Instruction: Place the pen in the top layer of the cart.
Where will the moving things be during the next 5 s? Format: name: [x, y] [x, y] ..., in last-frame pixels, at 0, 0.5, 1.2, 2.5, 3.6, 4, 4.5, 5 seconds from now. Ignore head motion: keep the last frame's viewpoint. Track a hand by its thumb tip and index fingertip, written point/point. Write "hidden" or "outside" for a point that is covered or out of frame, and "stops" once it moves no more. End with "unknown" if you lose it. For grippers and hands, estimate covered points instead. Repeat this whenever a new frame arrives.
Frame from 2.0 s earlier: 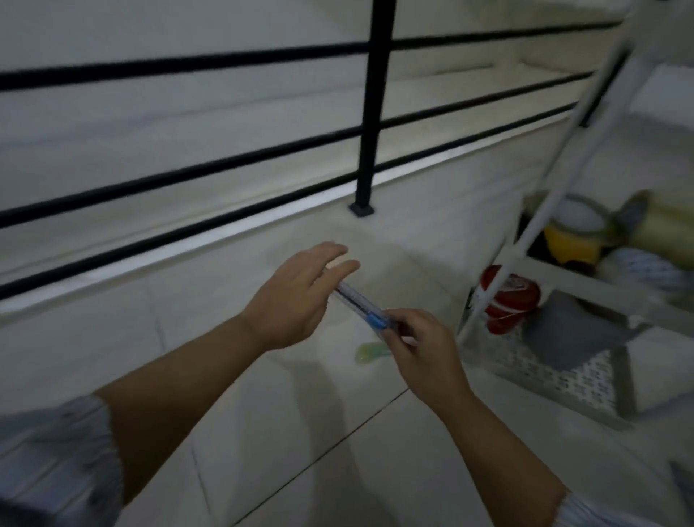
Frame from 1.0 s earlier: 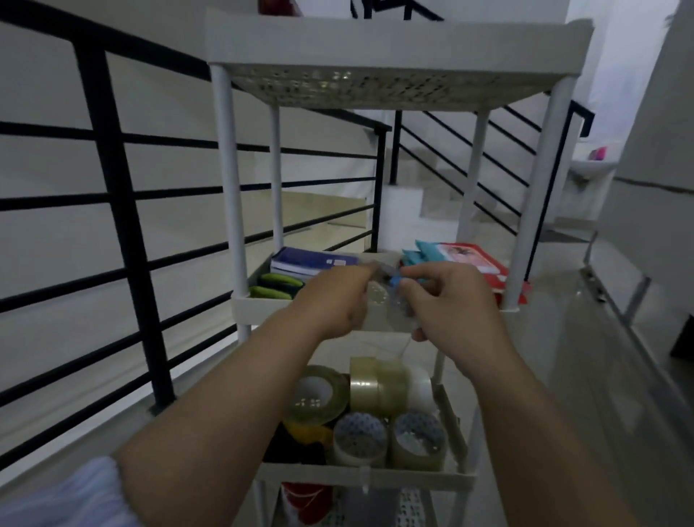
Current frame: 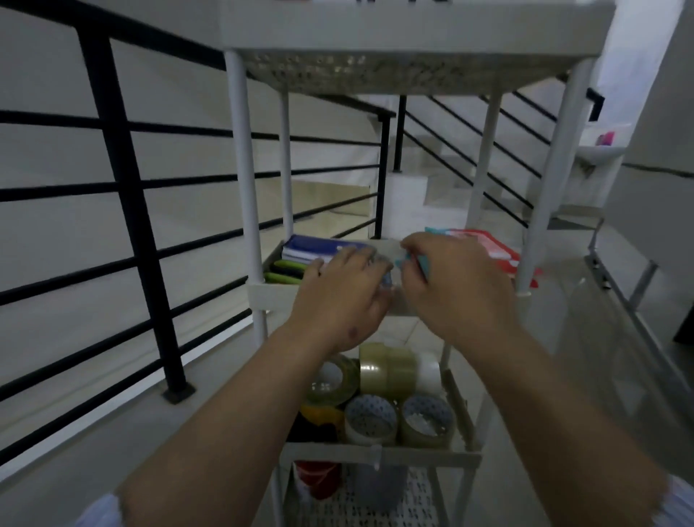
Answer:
clear cutter with blue slider: hidden outside outside [427, 391] [380, 265] [375, 279] hidden hidden
left hand: [389, 283]/[390, 259] outside/[461, 506] outside [438, 456]/[436, 387] [372, 274]/[376, 259] [293, 376]/[300, 326] outside/[163, 516] outside
right hand: [401, 253]/[398, 239] outside outside [419, 447]/[426, 394] [395, 282]/[404, 271] [308, 354]/[306, 338] outside/[231, 520] outside

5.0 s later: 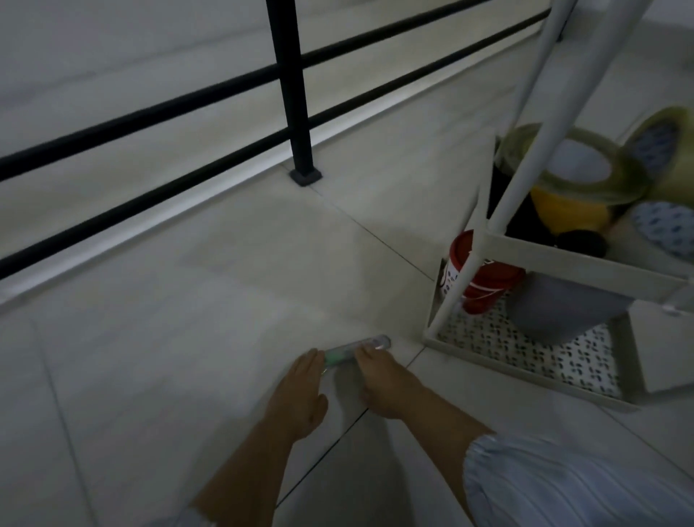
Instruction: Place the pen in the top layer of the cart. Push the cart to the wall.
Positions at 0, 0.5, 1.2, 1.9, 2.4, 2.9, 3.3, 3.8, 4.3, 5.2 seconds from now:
clear cutter with green slider: [349, 352] [375, 365] [445, 332] hidden outside outside stops
white four-tier plastic cart: [575, 217] [575, 217] [575, 217] [575, 217] [575, 217] [575, 217] [575, 217] outside outside outside
left hand: [338, 385]/[314, 349] [365, 391]/[359, 373] [427, 368]/[448, 376] unknown
right hand: [362, 383]/[358, 343] [367, 390]/[362, 354] [432, 402]/[413, 328] unknown

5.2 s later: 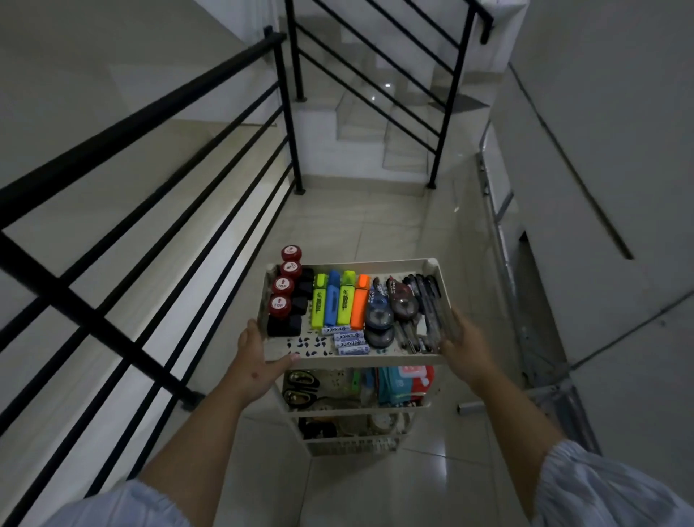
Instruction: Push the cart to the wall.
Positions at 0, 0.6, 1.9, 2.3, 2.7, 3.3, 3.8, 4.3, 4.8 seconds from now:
white four-tier plastic cart: [356, 359] [406, 379] outside outside outside outside outside outside outside
left hand: [304, 351]/[258, 313] [345, 339]/[322, 288] [617, 465]/[638, 391] [670, 481]/outside [673, 481]/[680, 403] outside outside outside outside
right hand: [437, 339]/[436, 309] [495, 403]/[524, 366] outside outside outside outside outside outside outside

